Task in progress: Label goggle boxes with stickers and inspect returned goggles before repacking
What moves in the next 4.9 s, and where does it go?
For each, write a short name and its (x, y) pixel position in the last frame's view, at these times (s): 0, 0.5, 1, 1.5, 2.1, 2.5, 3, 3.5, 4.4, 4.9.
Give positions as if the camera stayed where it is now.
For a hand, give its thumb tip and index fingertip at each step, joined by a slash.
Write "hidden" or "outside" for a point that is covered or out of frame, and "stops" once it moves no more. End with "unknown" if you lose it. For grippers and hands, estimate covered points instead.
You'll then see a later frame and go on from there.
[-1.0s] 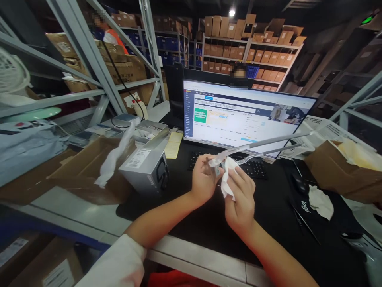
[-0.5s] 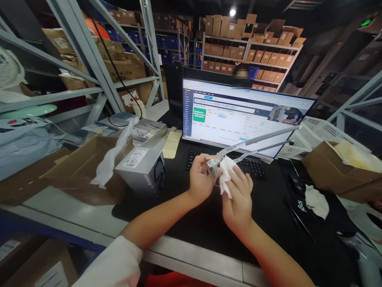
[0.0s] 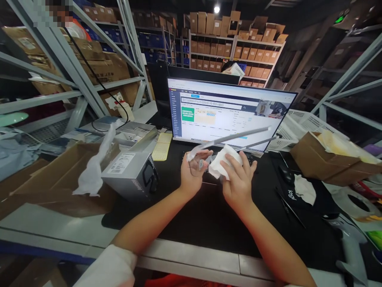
clear goggles with gray arms: (208, 159) (203, 176) (210, 163) (208, 163) (209, 159) (208, 157) (209, 156) (208, 164) (210, 165) (217, 169)
white wiping tissue: (224, 162) (278, 165) (273, 171) (219, 182) (219, 169) (220, 168) (222, 164) (223, 166) (240, 166) (235, 171)
left hand: (206, 162)/(202, 153) (199, 169)/(199, 156) (205, 168)/(200, 157) (210, 165)/(203, 159) (210, 163)/(201, 158) (209, 160)/(200, 158) (208, 157)/(201, 152) (208, 159)/(209, 150) (208, 159)/(209, 151) (215, 168)/(214, 157)
right hand: (227, 174)/(221, 164) (279, 162)/(273, 158) (273, 174)/(270, 170) (225, 181)/(219, 174) (220, 178)/(214, 169) (219, 175)/(214, 165) (227, 169)/(220, 162) (221, 175)/(221, 159) (243, 169)/(243, 152) (225, 177)/(223, 166)

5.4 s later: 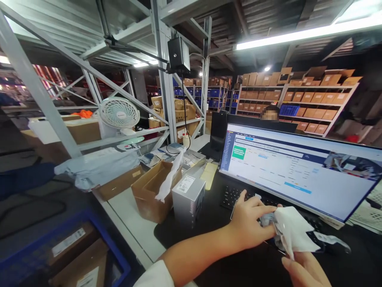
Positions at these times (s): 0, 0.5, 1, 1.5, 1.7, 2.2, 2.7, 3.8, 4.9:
clear goggles with gray arms: (275, 222) (277, 216) (263, 205) (275, 222) (295, 242) (304, 265) (297, 254) (287, 241) (278, 226)
white wiping tissue: (294, 230) (291, 226) (334, 232) outside outside (313, 243) (300, 242) (324, 238) hidden
left hand: (280, 228)/(279, 210) (272, 218)/(276, 207) (260, 194)/(257, 185) (272, 211)/(284, 220) (289, 230)/(299, 242) (298, 252)/(316, 279) (295, 247)/(305, 252) (286, 238)/(284, 223) (280, 228)/(263, 211)
right hand: (285, 255)/(284, 228) (276, 242)/(272, 214) (332, 236)/(323, 218) outside/(381, 239) (378, 249)/(357, 230) (312, 246)/(299, 229) (310, 254)/(285, 239) (320, 242)/(309, 236) unknown

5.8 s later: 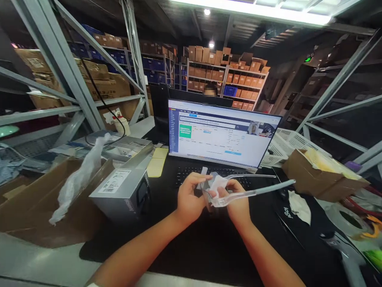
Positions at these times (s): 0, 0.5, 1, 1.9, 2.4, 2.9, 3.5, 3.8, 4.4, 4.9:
clear goggles with gray arms: (215, 193) (216, 190) (216, 190) (213, 186) (210, 190) (215, 197) (217, 197) (212, 196) (213, 197) (221, 204)
white wiping tissue: (218, 187) (218, 184) (217, 186) (237, 191) (236, 192) (238, 192) (232, 194) (258, 185) (245, 189) (227, 199)
left hand: (214, 192)/(205, 183) (215, 191)/(205, 183) (213, 191)/(206, 182) (208, 190)/(203, 177) (207, 191)/(203, 178) (217, 202)/(214, 185) (217, 201)/(217, 187) (206, 186)/(211, 180) (209, 188)/(216, 183) (221, 198)/(227, 191)
right hand: (219, 186)/(222, 188) (218, 184)/(218, 188) (219, 185)/(218, 189) (231, 186)/(228, 183) (227, 187)/(225, 184) (231, 192)/(231, 194) (233, 190)/(233, 196) (249, 179)/(246, 180) (244, 182)/(240, 184) (229, 196)/(223, 186)

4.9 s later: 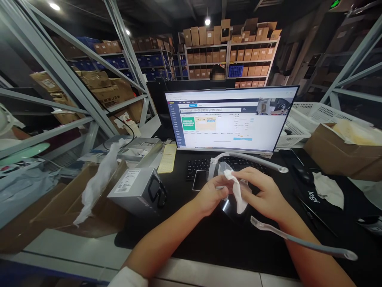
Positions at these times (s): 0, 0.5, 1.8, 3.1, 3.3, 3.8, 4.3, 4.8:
clear goggles with gray arms: (230, 195) (228, 187) (227, 184) (223, 186) (222, 187) (221, 185) (220, 189) (217, 188)
white wiping tissue: (236, 190) (233, 184) (229, 178) (231, 182) (232, 183) (256, 177) (292, 162) (280, 164)
left hand: (229, 190)/(237, 181) (229, 186)/(232, 176) (224, 179)/(227, 173) (221, 179)/(231, 176) (220, 179)/(232, 174) (218, 182)/(227, 181) (216, 186)/(221, 176) (215, 185)/(220, 177)
right hand: (239, 187)/(231, 177) (233, 190)/(224, 185) (236, 193)/(221, 179) (241, 198)/(221, 185) (240, 201)/(222, 186) (263, 181)/(251, 174) (301, 159)/(294, 156) (290, 159)/(281, 157)

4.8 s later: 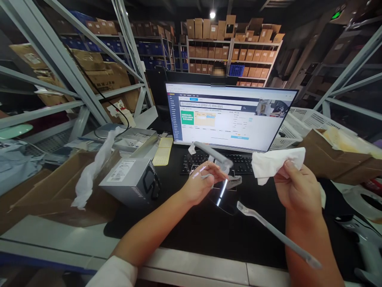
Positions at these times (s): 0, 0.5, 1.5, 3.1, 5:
clear goggles with gray arms: (215, 182) (223, 185) (209, 166) (221, 184) (238, 197)
white wiping tissue: (276, 163) (228, 174) (224, 171) (312, 160) (282, 159)
left hand: (214, 178)/(218, 171) (223, 183)/(231, 172) (205, 163)/(201, 160) (219, 179)/(230, 179) (239, 198)/(238, 192)
right hand: (286, 158)/(278, 156) (233, 189)/(219, 178) (232, 170)/(221, 169) (328, 171)/(335, 158) (286, 161)/(275, 165)

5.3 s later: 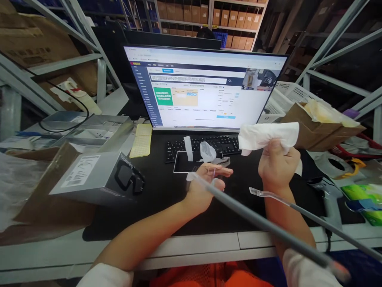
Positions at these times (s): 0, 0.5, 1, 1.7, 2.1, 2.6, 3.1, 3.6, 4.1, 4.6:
clear goggles with gray arms: (220, 180) (217, 177) (199, 157) (188, 165) (188, 167) (187, 167) (188, 170) (190, 172) stops
white wiping tissue: (269, 136) (266, 137) (239, 148) (202, 163) (204, 164) (217, 155) (261, 130) (266, 131) (260, 132) (252, 135)
left hand: (226, 182)/(220, 171) (221, 179)/(217, 169) (202, 157)/(191, 154) (197, 164)/(191, 151) (197, 164)/(189, 151) (196, 165)/(187, 149) (197, 170)/(192, 150) (200, 172)/(194, 150) (200, 172)/(193, 149) (204, 172)/(199, 156)

